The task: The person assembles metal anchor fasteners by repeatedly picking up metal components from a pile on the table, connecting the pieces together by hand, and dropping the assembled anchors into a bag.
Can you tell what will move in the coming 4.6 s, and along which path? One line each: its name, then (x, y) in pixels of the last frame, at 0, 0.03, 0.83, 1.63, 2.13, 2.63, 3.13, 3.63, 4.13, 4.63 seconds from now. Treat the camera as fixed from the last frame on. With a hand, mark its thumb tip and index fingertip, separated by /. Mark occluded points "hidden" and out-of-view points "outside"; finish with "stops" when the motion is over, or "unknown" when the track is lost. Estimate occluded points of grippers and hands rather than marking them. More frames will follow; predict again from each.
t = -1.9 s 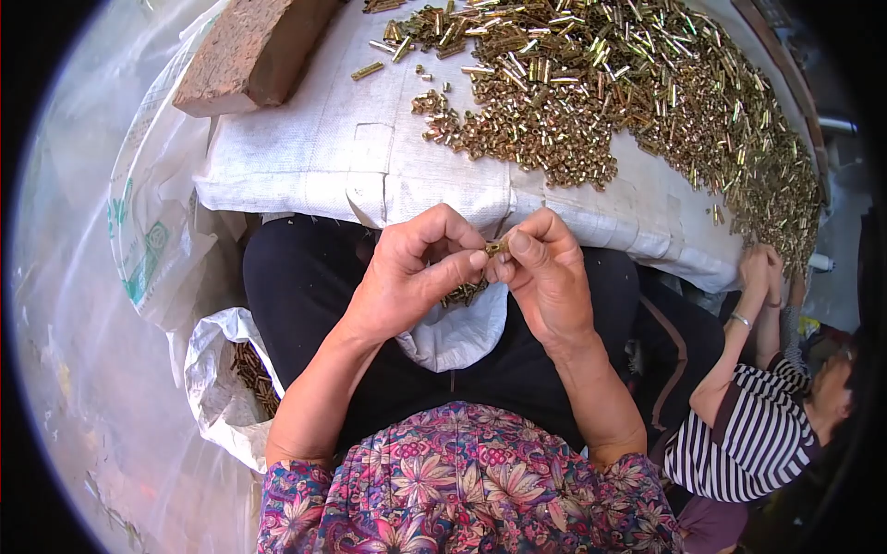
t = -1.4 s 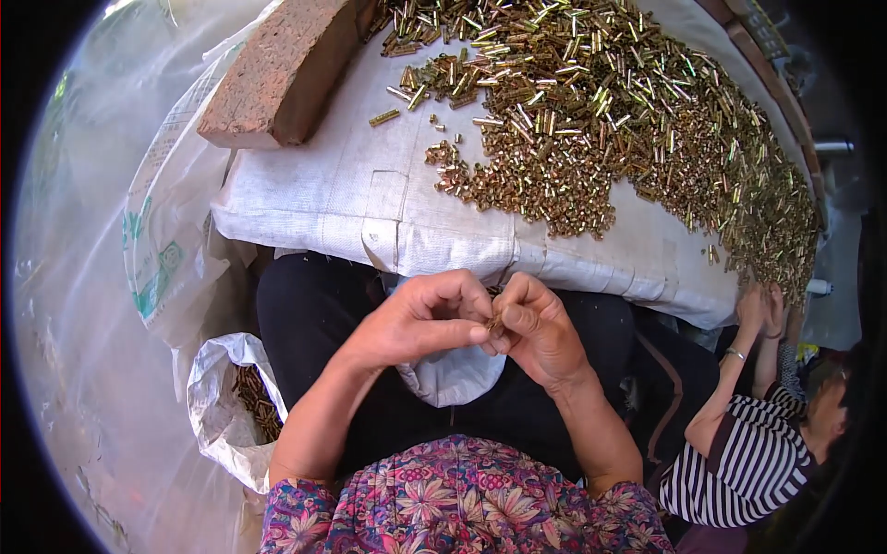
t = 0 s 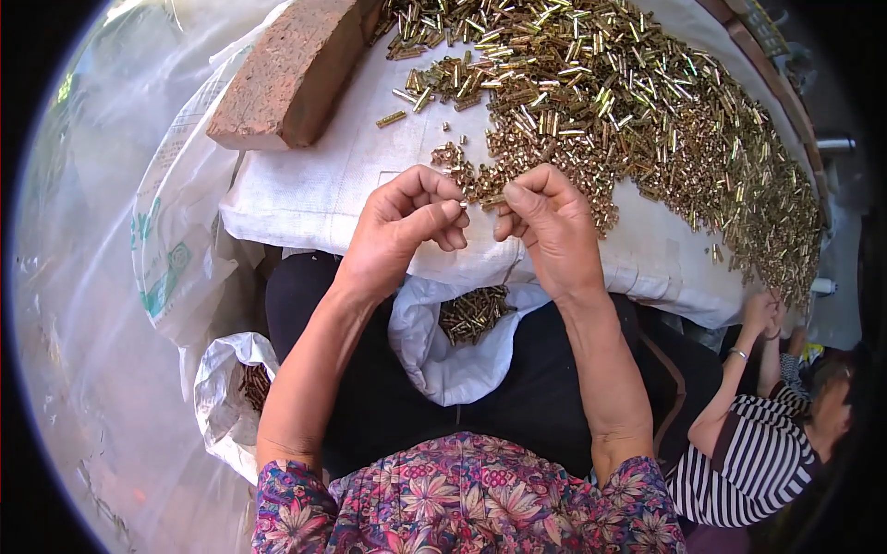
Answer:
brass anchor sleeve: (495, 202) (491, 205) (479, 274) hidden hidden hidden hidden hidden hidden hidden
brass anchor sleeve: hidden hidden hidden hidden (522, 127) (493, 210) (486, 254) hidden hidden hidden
small metal cone plug: (446, 126) (446, 126) (446, 126) hidden hidden (473, 213) hidden hidden hidden hidden
left hand: (451, 199)/(456, 196) (452, 205)/(457, 201) (454, 270)/(456, 263) (440, 133)/(443, 121) (437, 131)/(435, 123) (462, 213)/(467, 208) (467, 263)/(469, 251) (432, 253)/(434, 246) (436, 169)/(433, 156) (441, 183)/(435, 180)
right hand: (512, 186)/(510, 192) (509, 191)/(508, 197) (504, 257)/(496, 263) (533, 127)/(534, 120) (536, 140)/(523, 120) (518, 198)/(519, 201) (508, 235)/(510, 242) (528, 236)/(529, 242) (527, 128)/(535, 124) (528, 179)/(525, 177)

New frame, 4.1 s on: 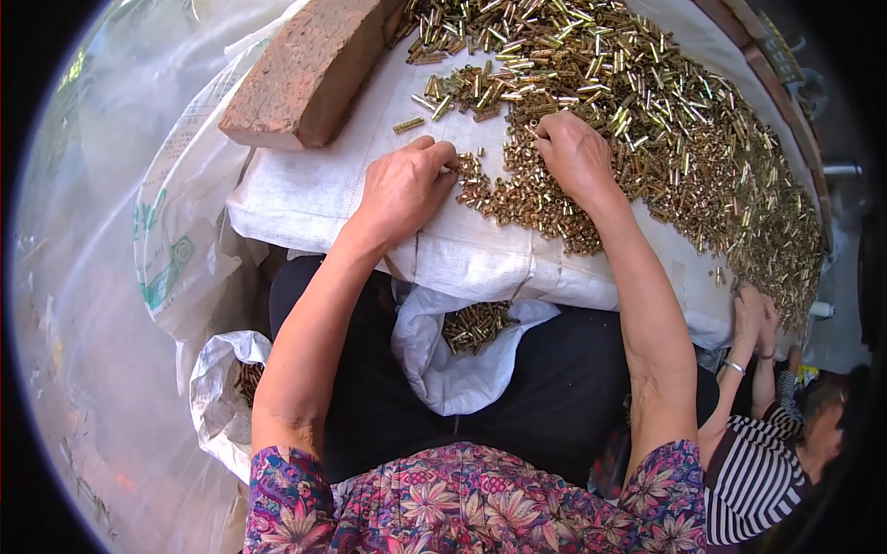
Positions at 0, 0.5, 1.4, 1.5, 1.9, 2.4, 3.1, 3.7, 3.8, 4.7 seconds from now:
brass anchor sleeve: hidden hidden hidden hidden hidden (549, 135) (531, 178) (508, 239) (508, 244) (505, 250)
small metal cone plug: hidden hidden hidden hidden hidden hidden (464, 170) (494, 238) (493, 243) hidden
left hand: (449, 179)/(447, 167) (455, 195)/(450, 191) (491, 259)/(486, 255) (491, 270)/(488, 265) (466, 283)/(461, 279) (440, 159)/(438, 151) (452, 175)/(455, 172) (484, 234)/(487, 232) (483, 233)/(485, 233) (489, 251)/(488, 247)
right hand: (541, 142)/(549, 139) (543, 196)/(539, 194) (528, 250)/(518, 251) (524, 264)/(515, 270) (537, 280)/(529, 284) (549, 145)/(563, 140) (539, 184)/(533, 185) (527, 240)/(519, 237) (523, 247)/(520, 240) (525, 254)/(521, 250)

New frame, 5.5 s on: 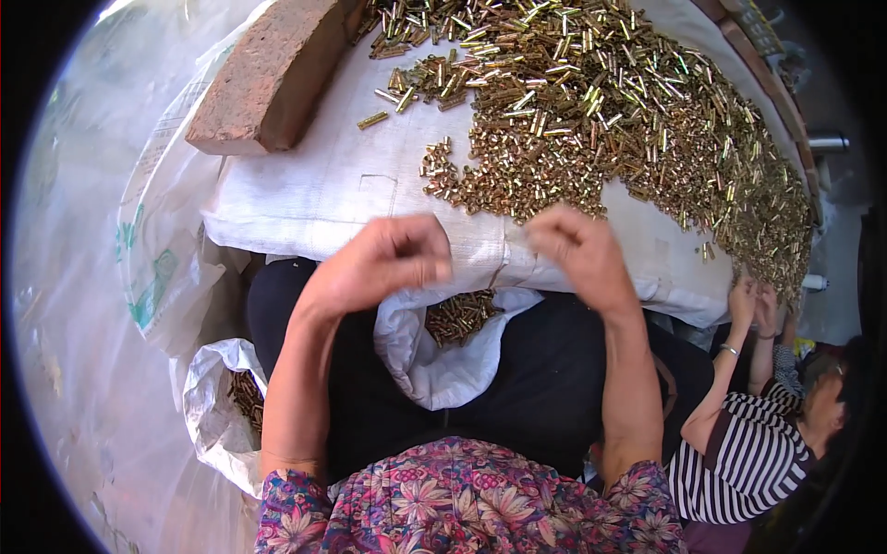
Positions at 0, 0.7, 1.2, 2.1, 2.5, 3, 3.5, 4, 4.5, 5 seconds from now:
brass anchor sleeve: hidden (538, 148) (495, 229) (468, 269) (470, 273) (475, 357) (486, 341) hidden hidden hidden
small metal cone plug: hidden hidden (405, 149) (405, 149) (405, 149) (405, 149) (405, 149) (419, 177) (436, 212) (455, 254)
left hand: (448, 275)/(439, 269) (422, 175)/(412, 167) (430, 220)/(432, 221) (443, 270)/(445, 264) (454, 281)/(450, 277) (464, 384)/(453, 358) (438, 348)/(440, 328) (413, 149)/(408, 135) (405, 185)/(394, 173) (454, 251)/(448, 250)
right hand: (534, 239)/(530, 237) (540, 157)/(539, 142) (521, 218)/(514, 218) (490, 265)/(487, 270) (495, 269)/(494, 276) (500, 337)/(494, 342) (514, 282)/(510, 275) (538, 126)/(553, 123) (537, 150)/(544, 150) (496, 251)/(490, 247)

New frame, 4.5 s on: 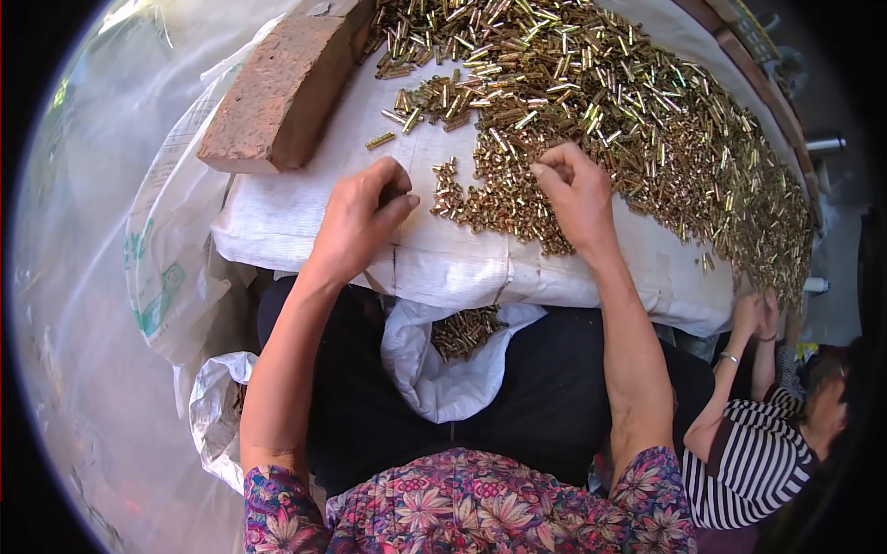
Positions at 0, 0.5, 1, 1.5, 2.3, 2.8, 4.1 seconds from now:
brass anchor sleeve: hidden (480, 267) (481, 278) (483, 329) hidden hidden hidden
small metal cone plug: (442, 231) (462, 272) (465, 282) hidden hidden hidden hidden
brass anchor sleeve: hidden (495, 143) (495, 143) (495, 143) (496, 139) hidden (481, 337)
left hand: (411, 203)/(400, 191) (459, 268)/(454, 267) (460, 273)/(464, 269) (473, 336)/(468, 325) (435, 214)/(427, 205) (428, 215)/(425, 209) (471, 335)/(482, 325)
right hand: (539, 167)/(545, 167) (500, 267)/(494, 263) (500, 279)/(497, 274) (497, 315)/(492, 312) (509, 150)/(513, 145) (509, 181)/(513, 176) (507, 327)/(506, 325)

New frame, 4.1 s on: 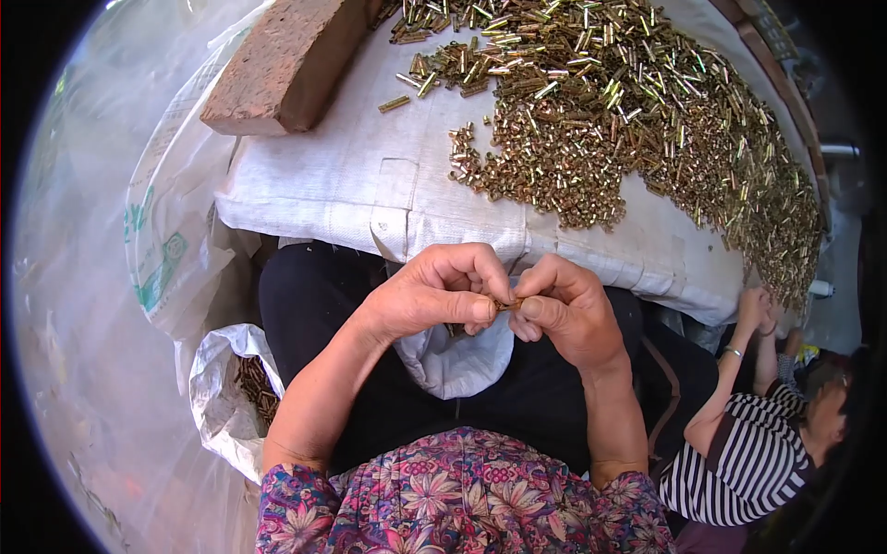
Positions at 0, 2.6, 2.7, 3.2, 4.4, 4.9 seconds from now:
left hand: (489, 306)/(500, 296) (485, 241)/(482, 240) (490, 251)/(482, 246) (497, 323)/(493, 315) (453, 165)/(444, 150) (445, 173)/(425, 160)
right hand: (526, 300)/(524, 298) (525, 242)/(519, 240) (525, 246)/(519, 244) (530, 309)/(523, 315) (536, 145)/(539, 144) (547, 215)/(548, 217)

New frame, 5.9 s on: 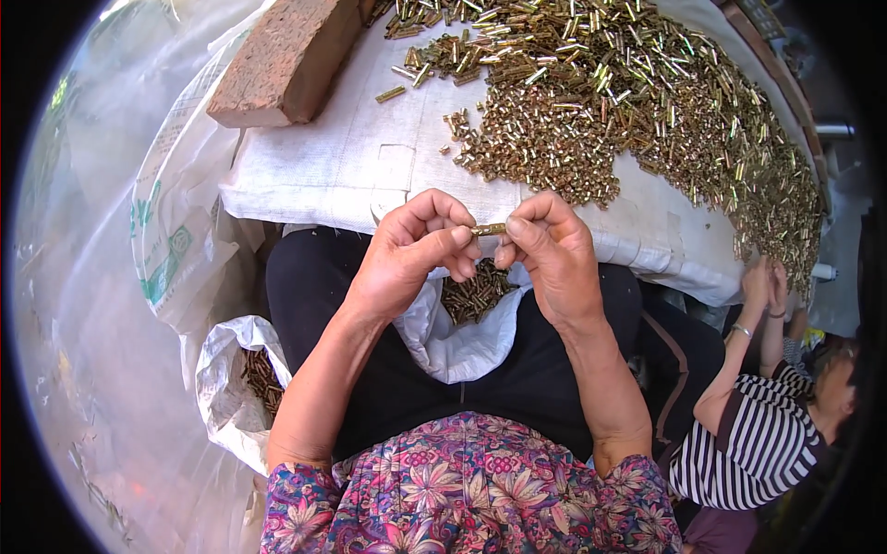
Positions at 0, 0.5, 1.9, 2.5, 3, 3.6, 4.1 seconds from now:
brass anchor sleeve: (491, 229) (485, 259) hidden hidden hidden hidden hidden
brass anchor sleeve: (532, 76) (532, 76) (534, 79) (484, 202) (480, 221) (494, 290) hidden
left hand: (462, 225)/(469, 221) (466, 255)/(463, 252) (441, 122)/(437, 117) (464, 205)/(466, 198) (464, 220)/(464, 219) (483, 288)/(485, 279) (443, 152)/(434, 144)
right hand: (517, 222)/(516, 222) (511, 244)/(509, 248) (524, 106)/(529, 103) (504, 207)/(498, 202) (498, 229)/(498, 220) (513, 293)/(498, 283) (549, 101)/(551, 97)

